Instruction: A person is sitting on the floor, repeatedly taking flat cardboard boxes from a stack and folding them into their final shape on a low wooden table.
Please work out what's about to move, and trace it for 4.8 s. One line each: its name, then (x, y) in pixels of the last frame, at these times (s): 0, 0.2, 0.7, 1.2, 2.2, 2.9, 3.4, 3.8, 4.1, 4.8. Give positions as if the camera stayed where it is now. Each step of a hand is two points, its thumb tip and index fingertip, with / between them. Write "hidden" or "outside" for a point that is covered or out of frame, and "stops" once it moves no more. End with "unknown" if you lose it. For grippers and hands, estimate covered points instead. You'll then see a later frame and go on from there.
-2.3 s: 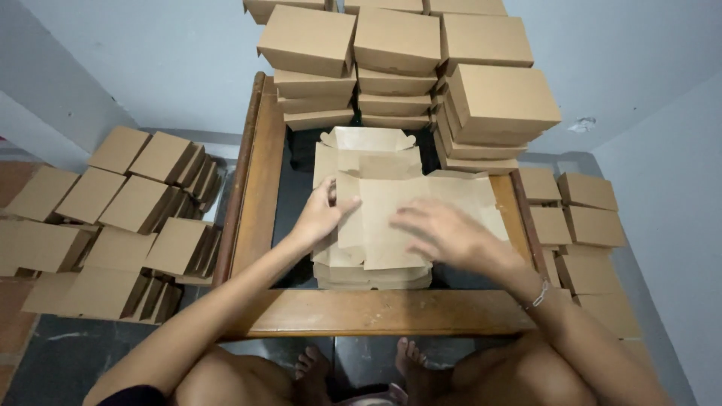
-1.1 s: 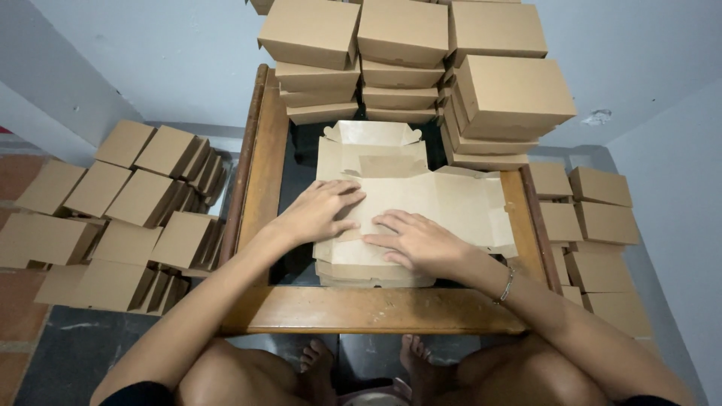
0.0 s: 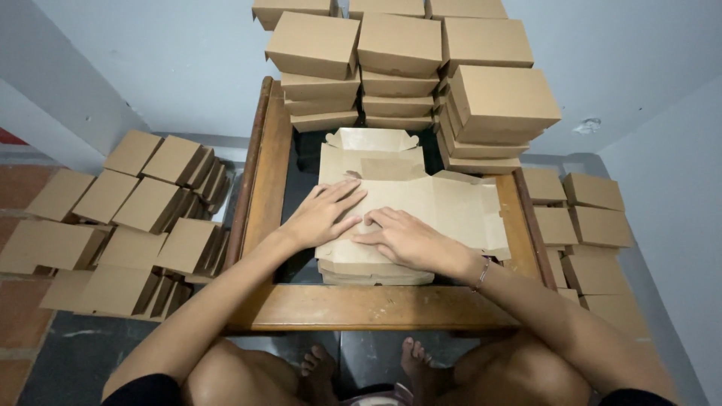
left hand: (360, 221)/(365, 194) (359, 220)/(366, 195) (353, 210)/(366, 191) (353, 212)/(366, 193) (359, 236)/(353, 235) (361, 228)/(350, 234) (358, 252)/(349, 241) (355, 269)/(360, 237) (357, 265)/(362, 236) (364, 247)/(359, 245)
right hand: (380, 246)/(358, 241) (371, 241)/(346, 239) (380, 242)/(357, 244) (384, 243)/(353, 246) (379, 272)/(370, 226) (392, 272)/(376, 229) (387, 273)/(376, 234) (384, 272)/(369, 229) (382, 270)/(369, 228) (383, 252)/(384, 249)

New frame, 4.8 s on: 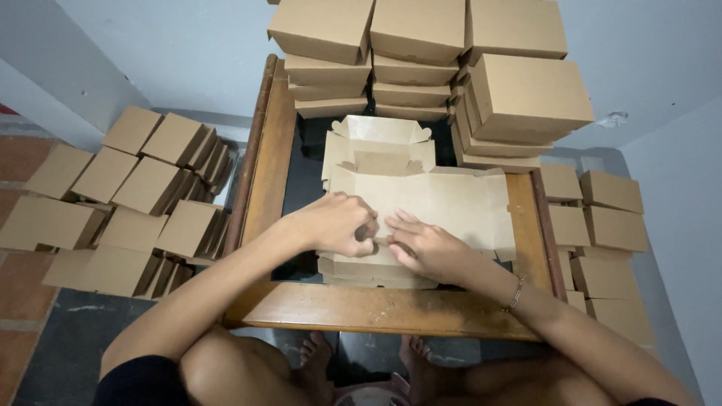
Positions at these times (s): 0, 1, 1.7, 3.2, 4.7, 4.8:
left hand: (372, 247)/(366, 243) (367, 225)/(361, 229) (380, 231)/(363, 206) (369, 237)/(357, 198) (388, 227)/(380, 198) (379, 230)/(368, 197)
right hand: (391, 251)/(393, 247) (401, 231)/(413, 227) (385, 241)/(394, 206) (422, 237)/(435, 213) (416, 231)/(437, 214) (414, 231)/(437, 214)

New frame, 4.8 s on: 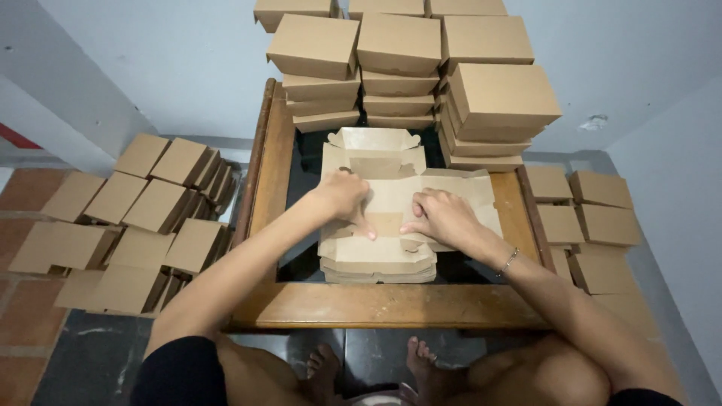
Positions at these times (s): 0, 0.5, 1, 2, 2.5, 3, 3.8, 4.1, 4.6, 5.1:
brown cardboard box blank: (408, 206) (408, 205) (410, 203) (387, 193) (386, 196) (385, 198) (385, 195) stops
left hand: (369, 234)/(358, 205) (365, 239)/(352, 198) (400, 233)/(394, 208) (385, 214)/(376, 216) (377, 224)/(377, 222) (375, 221)/(373, 222) (374, 223)/(368, 218) (381, 227)/(369, 217) (385, 228)/(371, 212) (399, 236)/(384, 214)
right hand: (402, 234)/(422, 217) (402, 235)/(420, 219) (403, 232)/(420, 216) (386, 237)/(393, 223) (388, 226)/(397, 217) (393, 236)/(405, 221) (399, 231)/(412, 217) (401, 232)/(413, 219) (406, 237)/(413, 222) (405, 238)/(411, 223)

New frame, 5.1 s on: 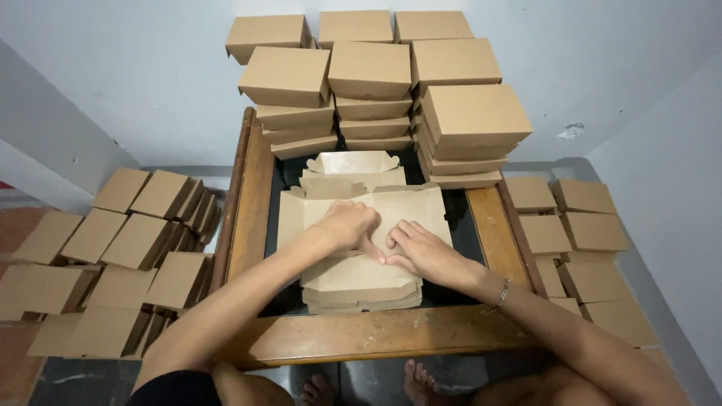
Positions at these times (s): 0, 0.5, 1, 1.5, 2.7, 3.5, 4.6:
brown cardboard box blank: (363, 219) (365, 218) (366, 220) (366, 218) (328, 216) stops
left hand: (382, 262)/(366, 241) (355, 252)/(343, 227) (356, 256)/(361, 234) (374, 256)/(373, 245) (359, 272)/(352, 254) (365, 248)/(367, 249) (345, 253)/(338, 234)
right hand: (388, 264)/(393, 249) (390, 263)/(395, 248) (390, 264)/(394, 248) (389, 261)/(397, 244) (383, 270)/(386, 256) (398, 251)/(402, 252) (387, 256)/(394, 229)

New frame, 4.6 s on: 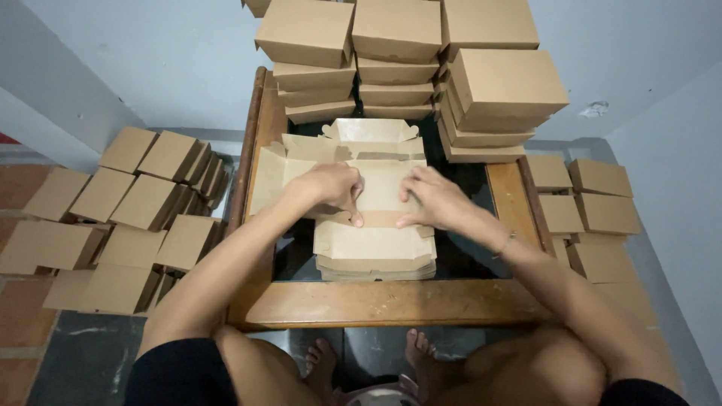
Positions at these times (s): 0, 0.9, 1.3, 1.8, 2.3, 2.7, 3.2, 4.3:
brown cardboard box blank: (341, 185) (338, 185) (336, 185) (338, 185) (325, 185) (319, 185) stops
left hand: (355, 226)/(349, 207) (363, 230)/(351, 205) (358, 228)/(346, 203) (404, 233)/(396, 211) (383, 232)/(381, 219) (393, 239)/(380, 225) (388, 220)/(383, 223) (383, 231)/(377, 227)
right hand: (398, 232)/(407, 204) (401, 232)/(409, 203) (396, 231)/(401, 206) (417, 231)/(420, 208) (406, 244)/(400, 222) (398, 239)/(400, 227) (399, 223)/(409, 220) (390, 227)/(405, 218)

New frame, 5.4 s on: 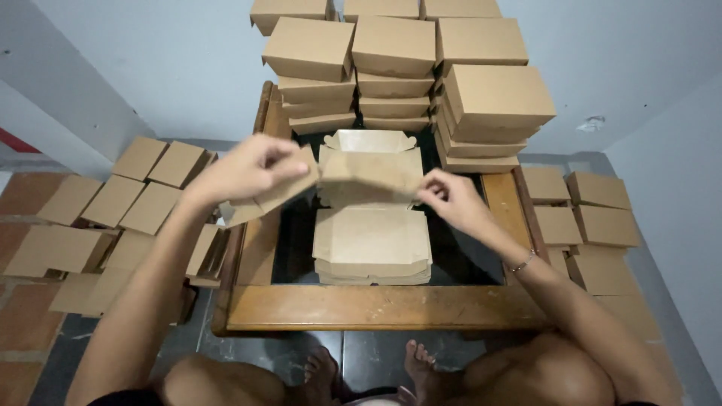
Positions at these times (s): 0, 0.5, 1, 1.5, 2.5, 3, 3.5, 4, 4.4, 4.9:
brown cardboard box blank: (327, 180) (355, 179) (345, 169) (346, 175) (354, 181) (350, 178) (351, 171) (350, 172) (350, 173) (356, 175)
left hand: (303, 171)/(307, 179) (341, 169)/(341, 157) (366, 176)/(376, 172) (378, 174)/(381, 185) (396, 188)/(390, 173) (390, 195)/(387, 181) (381, 196)/(377, 189) (384, 196)/(378, 186) (385, 195)/(377, 181) (386, 194)/(376, 180)
right hand: (417, 194)/(418, 190) (409, 244)/(400, 183) (392, 207)/(402, 173) (406, 191)/(405, 169) (405, 191)/(403, 167) (400, 196)/(402, 179) (400, 197)/(406, 182) (393, 193)/(409, 185) (397, 191)/(413, 186) (400, 190)/(415, 184)

